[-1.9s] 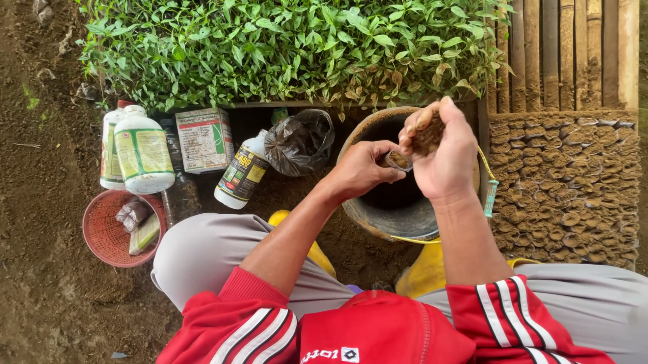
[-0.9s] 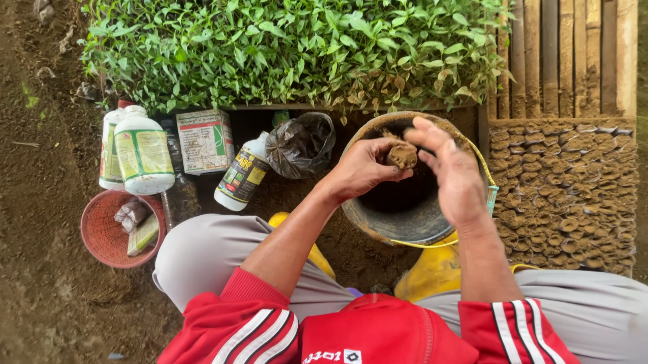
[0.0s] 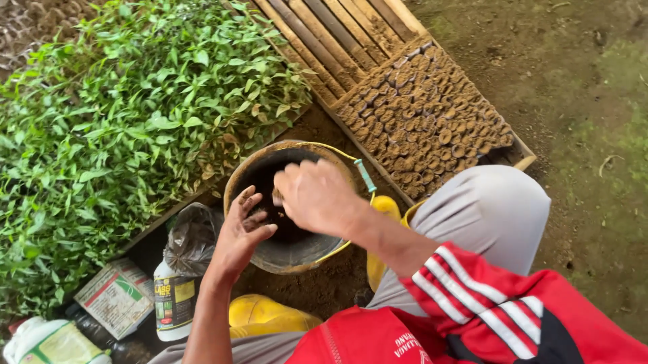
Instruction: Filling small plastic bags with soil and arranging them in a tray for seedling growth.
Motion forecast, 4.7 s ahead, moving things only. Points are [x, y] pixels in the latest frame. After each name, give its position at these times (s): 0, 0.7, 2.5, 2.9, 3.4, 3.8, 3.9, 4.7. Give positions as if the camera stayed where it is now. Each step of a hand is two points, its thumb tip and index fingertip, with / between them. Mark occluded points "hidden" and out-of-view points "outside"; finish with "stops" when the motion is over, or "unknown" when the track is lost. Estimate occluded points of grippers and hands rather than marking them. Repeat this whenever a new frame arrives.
small clear plastic seedling bag: [278, 196] [502, 147] hidden hidden hidden hidden hidden hidden
small clear plastic seedling bag: hidden hidden hidden hidden hidden [253, 190] [260, 188] [290, 182]
left hand: [275, 228]/[253, 187] [251, 228]/[237, 198] [214, 220]/[205, 207] [209, 232]/[213, 232] [208, 230]/[210, 239] [241, 199]/[249, 201] [257, 197]/[262, 194] [275, 202]/[275, 193]
right hand: [285, 200]/[289, 189] [501, 158]/[511, 145] [400, 106]/[364, 82] [352, 173]/[337, 163] [356, 161]/[342, 145] [329, 167]/[316, 158] [310, 175]/[297, 168] [297, 175]/[294, 180]

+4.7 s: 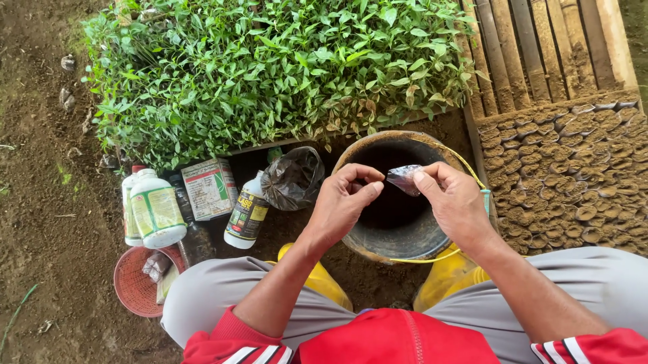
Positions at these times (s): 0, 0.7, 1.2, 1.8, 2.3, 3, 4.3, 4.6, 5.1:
small clear plastic seedling bag: [404, 179] [404, 182] [402, 178] [405, 177] [401, 176] [405, 180] [356, 146] [357, 149] [369, 163]
left hand: [379, 188]/[383, 180] [391, 195]/[392, 179] [389, 196]/[389, 181] [388, 195]/[392, 189] [392, 198]/[393, 180] [396, 201]/[400, 180] [351, 173]/[354, 146] [352, 175]/[354, 148] [364, 191]/[366, 166]
right hand: [415, 176]/[408, 178] [411, 180]/[402, 178] [415, 178]/[407, 175] [417, 176]/[409, 172] [418, 179]/[409, 177] [416, 177]/[407, 173] [386, 202]/[387, 201] [380, 204]/[379, 203] [379, 207]/[372, 206]

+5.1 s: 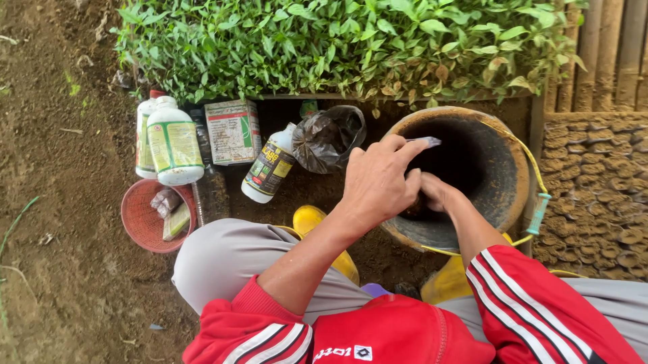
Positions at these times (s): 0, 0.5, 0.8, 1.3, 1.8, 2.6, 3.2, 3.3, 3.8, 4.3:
small clear plastic seedling bag: [431, 143] [424, 167] [429, 172] [431, 166] [431, 165] [423, 167] [423, 166] [424, 166] [426, 161] [429, 162]
left hand: [418, 174]/[426, 145] [410, 182]/[420, 166] [417, 189]/[426, 178] [414, 190]/[427, 179] [416, 189]/[432, 175] [408, 184]/[423, 169] [410, 182]/[422, 167] [410, 182]/[422, 167] [412, 181]/[422, 168] [420, 174]/[439, 161]
right hand: [407, 186]/[399, 183] [493, 141]/[474, 150] [502, 128]/[475, 142] [480, 136]/[461, 164] [476, 152]/[449, 143] [413, 185]/[413, 189] [487, 124]/[467, 138] [500, 117]/[477, 134] [453, 155]/[447, 127] [421, 171]/[418, 154]

